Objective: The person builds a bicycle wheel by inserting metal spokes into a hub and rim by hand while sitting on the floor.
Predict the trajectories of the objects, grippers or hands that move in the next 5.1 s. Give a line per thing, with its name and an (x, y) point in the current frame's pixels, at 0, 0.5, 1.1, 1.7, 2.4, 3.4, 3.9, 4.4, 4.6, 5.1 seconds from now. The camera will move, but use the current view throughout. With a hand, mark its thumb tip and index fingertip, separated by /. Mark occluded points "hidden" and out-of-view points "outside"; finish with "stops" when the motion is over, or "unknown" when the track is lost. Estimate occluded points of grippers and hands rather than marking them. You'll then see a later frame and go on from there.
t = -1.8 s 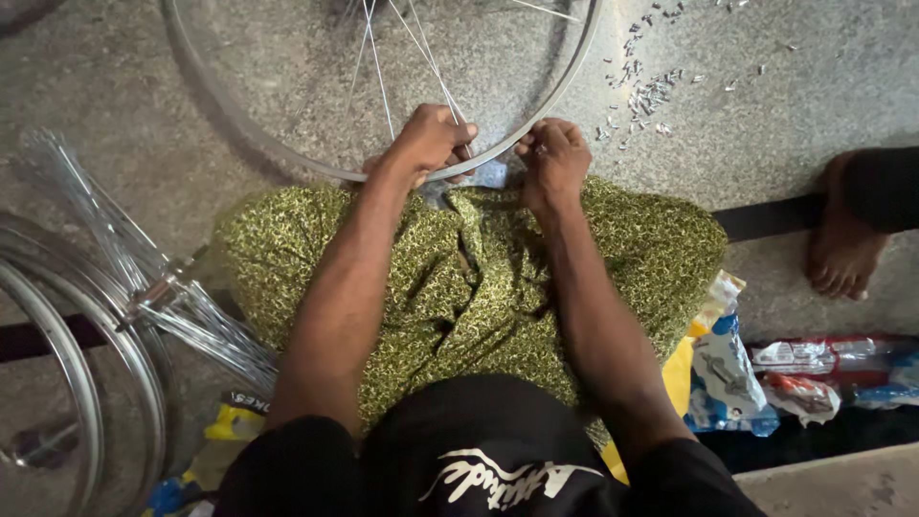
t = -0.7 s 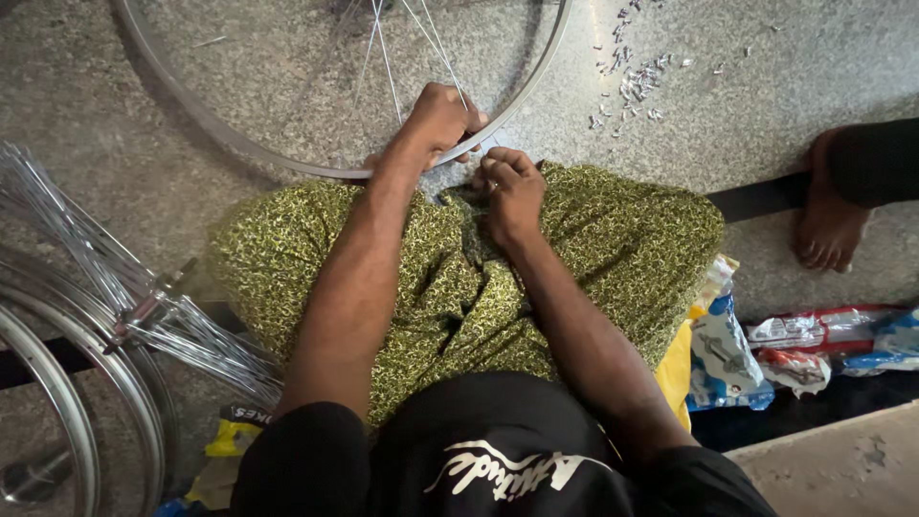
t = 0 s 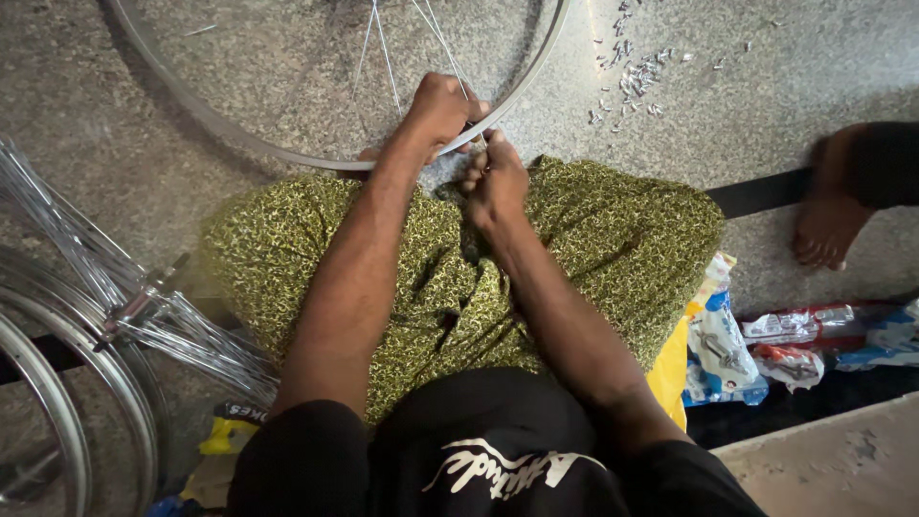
silver spoked bicycle wheel: (349, 37) (350, 34) (348, 30) (357, 22) (400, 16) (359, 30) (362, 31) stops
left hand: (486, 106)/(480, 111) (484, 105)/(476, 111) (486, 107)/(480, 112) (483, 97)/(461, 96) (438, 179)/(429, 168) (471, 107)/(457, 98) (482, 120)/(472, 117) (476, 119)/(463, 106) (477, 106)/(467, 108) (483, 114)/(472, 115)
right hand: (498, 139)/(480, 130) (510, 136)/(486, 139) (502, 127)/(479, 131) (499, 132)/(488, 130) (575, 120)/(569, 112) (517, 126)/(515, 120) (514, 126)/(510, 121) (505, 136)/(503, 129) (505, 135)/(503, 128) (551, 102)/(536, 70)

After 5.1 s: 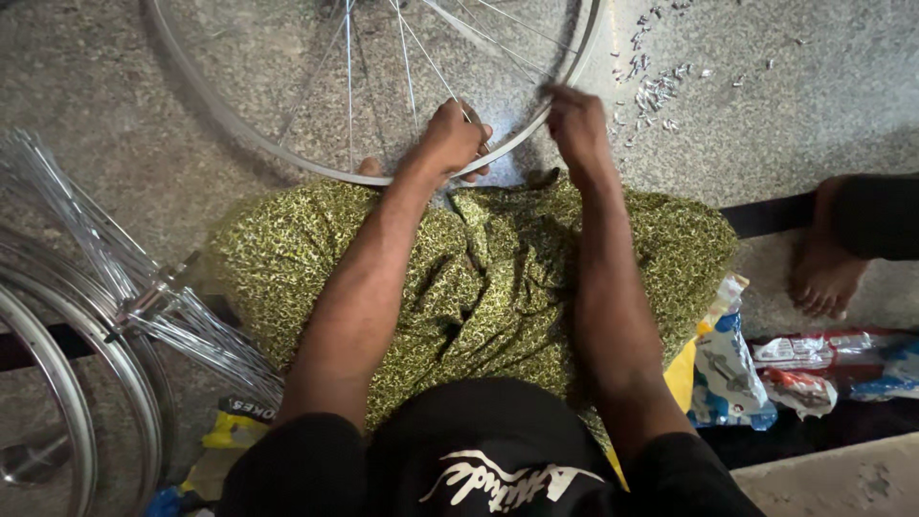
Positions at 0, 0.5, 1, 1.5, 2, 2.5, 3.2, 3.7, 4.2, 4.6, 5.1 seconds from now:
silver spoked bicycle wheel: (376, 43) (374, 39) (369, 49) (368, 47) (365, 47) (366, 41) (379, 36) (394, 25) (390, 11) (388, 11) (396, 33)
left hand: (491, 125)/(479, 126) (485, 125)/(481, 127) (488, 113)/(479, 114) (489, 113)/(478, 115) (491, 111)/(482, 120) (488, 114)/(473, 120) (480, 181)/(465, 183) (457, 81)/(439, 79) (455, 6)/(438, 5) (444, 8)/(463, 10) (510, 148)/(501, 151)
right hand: (560, 115)/(547, 82) (540, 148)/(537, 135) (507, 161)/(507, 153) (514, 147)/(498, 141) (510, 145)/(511, 138) (512, 147)/(507, 137) (574, 147)/(573, 130) (581, 129)/(580, 115) (586, 120)/(589, 115) (588, 121)/(584, 114) (564, 131)/(560, 128)

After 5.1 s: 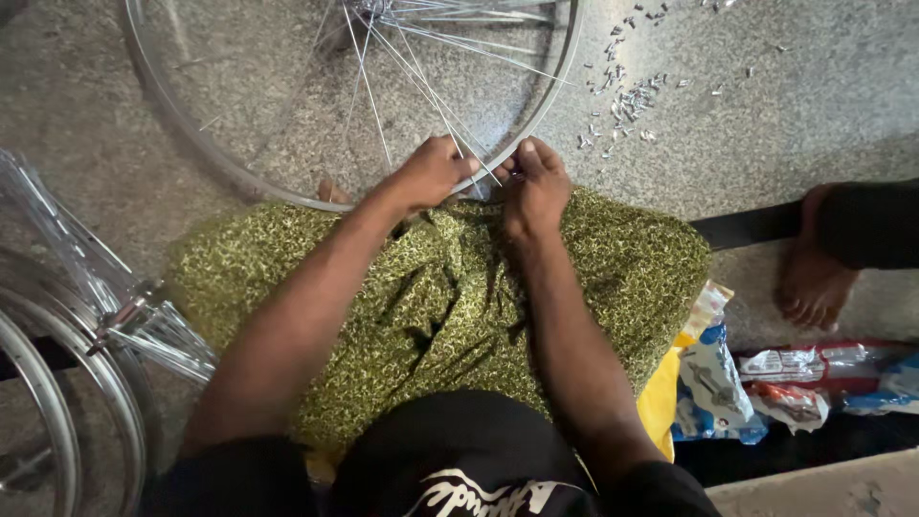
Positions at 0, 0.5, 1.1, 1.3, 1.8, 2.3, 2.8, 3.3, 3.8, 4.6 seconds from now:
silver spoked bicycle wheel: (362, 52) (372, 64) (358, 64) (352, 60) (348, 68) (344, 65) (346, 64) (346, 60) (340, 63) (354, 68)
left hand: (475, 160)/(469, 164) (467, 131)/(461, 136) (466, 139)/(457, 142) (471, 138)/(460, 137) (472, 138)/(459, 140) (468, 138)/(456, 139) (470, 142)/(456, 142) (469, 144)/(456, 143) (412, 145)/(409, 143) (470, 148)/(462, 150)
right hand: (529, 144)/(526, 141) (524, 147)/(518, 145) (505, 163)/(502, 157) (478, 183)/(479, 174) (480, 169)/(477, 163) (492, 153)/(475, 163) (493, 159)/(471, 156) (489, 165)/(474, 167) (527, 158)/(523, 144) (508, 157)/(508, 147)

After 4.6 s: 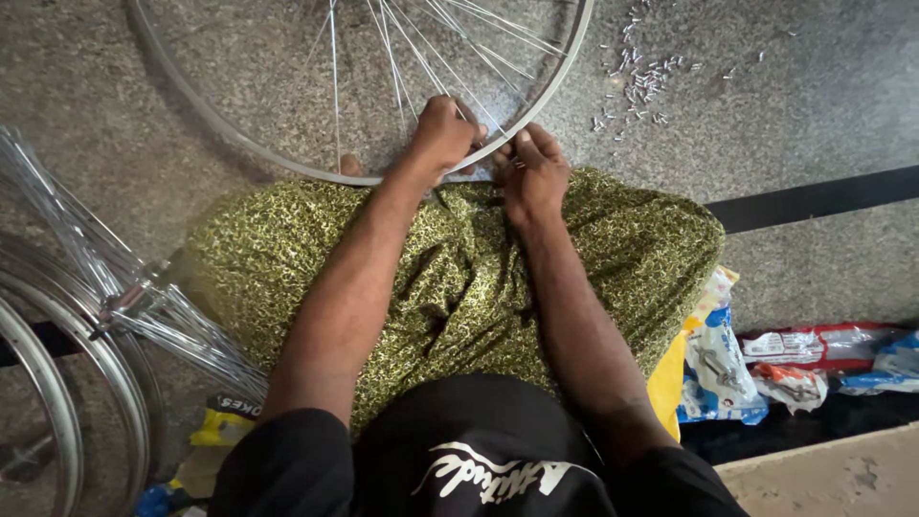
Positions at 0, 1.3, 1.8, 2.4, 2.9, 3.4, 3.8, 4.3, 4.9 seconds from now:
silver spoked bicycle wheel: (365, 40) (363, 43) (364, 45) (366, 45) (366, 43) (346, 24) outside outside outside
left hand: (484, 127)/(476, 129) (470, 118)/(464, 118) (473, 120)/(465, 119) (475, 121)/(463, 121) (473, 123)/(464, 123) (407, 139)/(402, 135) (404, 59)/(381, 47) (391, 25)/(373, 13) (400, 41)/(387, 26)
right hand: (522, 137)/(522, 126) (491, 158)/(493, 151) (489, 146)/(486, 138) (495, 155)/(500, 143) (505, 144)/(483, 142) (539, 138)/(535, 132) (456, 78)/(454, 73) (401, 17)/(406, 16) (423, 13)/(443, 25)

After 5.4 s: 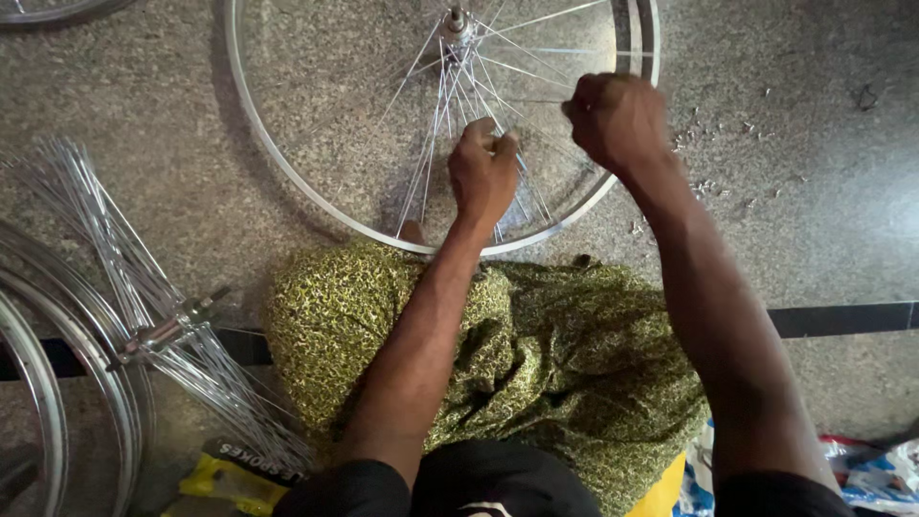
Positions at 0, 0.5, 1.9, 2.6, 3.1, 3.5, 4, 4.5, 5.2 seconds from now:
silver spoked bicycle wheel: (445, 72) (444, 85) (443, 138) (442, 136) (442, 138) (446, 138) (443, 135) (433, 139) (447, 130)
left hand: (510, 136)/(493, 125) (525, 189)/(520, 199) (536, 221)/(527, 220) (538, 220)/(531, 218) (539, 218)/(529, 219) (540, 220)/(528, 221) (510, 218)/(513, 212) (516, 234)/(492, 241) (537, 230)/(532, 219)
right hand: (562, 108)/(576, 114) (595, 232)/(586, 216) (535, 249)/(535, 242) (550, 232)/(533, 229) (562, 235)/(543, 229) (546, 242)/(540, 227) (548, 247)/(543, 234) (581, 241)/(575, 239) (547, 259)/(552, 256)

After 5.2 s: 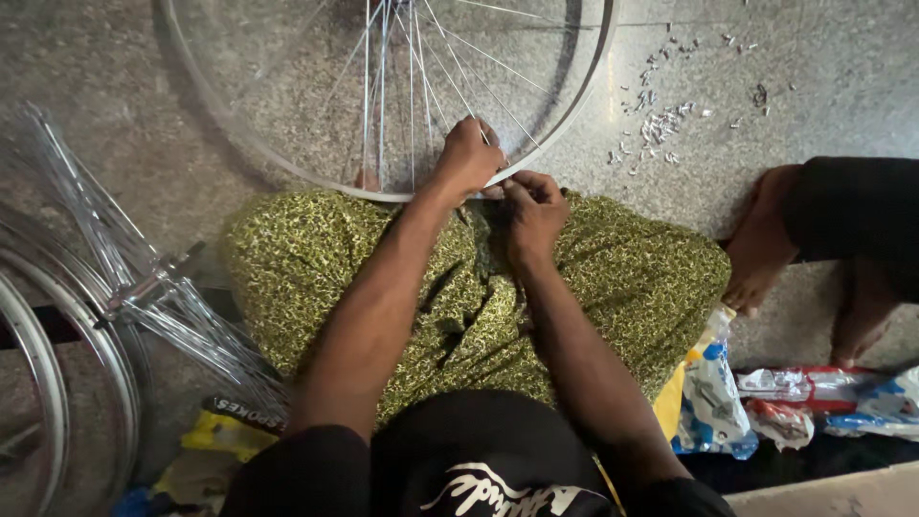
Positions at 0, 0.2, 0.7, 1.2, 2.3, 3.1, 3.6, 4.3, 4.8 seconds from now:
silver spoked bicycle wheel: (388, 49) (384, 37) (380, 48) (380, 49) (378, 50) (371, 51) (385, 33) (377, 2) outside
left hand: (498, 154)/(492, 143) (503, 147)/(485, 129) (496, 137)/(484, 129) (494, 144)/(478, 137) (499, 149)/(483, 153) (481, 148)/(479, 146) (485, 151)/(473, 164) (440, 7)/outside outside
right hand: (509, 183)/(514, 179) (502, 178)/(510, 174) (502, 175)/(511, 172) (499, 172)/(505, 172) (496, 168)/(504, 170) (517, 160)/(518, 152) (561, 147)/(564, 131) (549, 135)/(546, 134) (549, 126)/(544, 126)

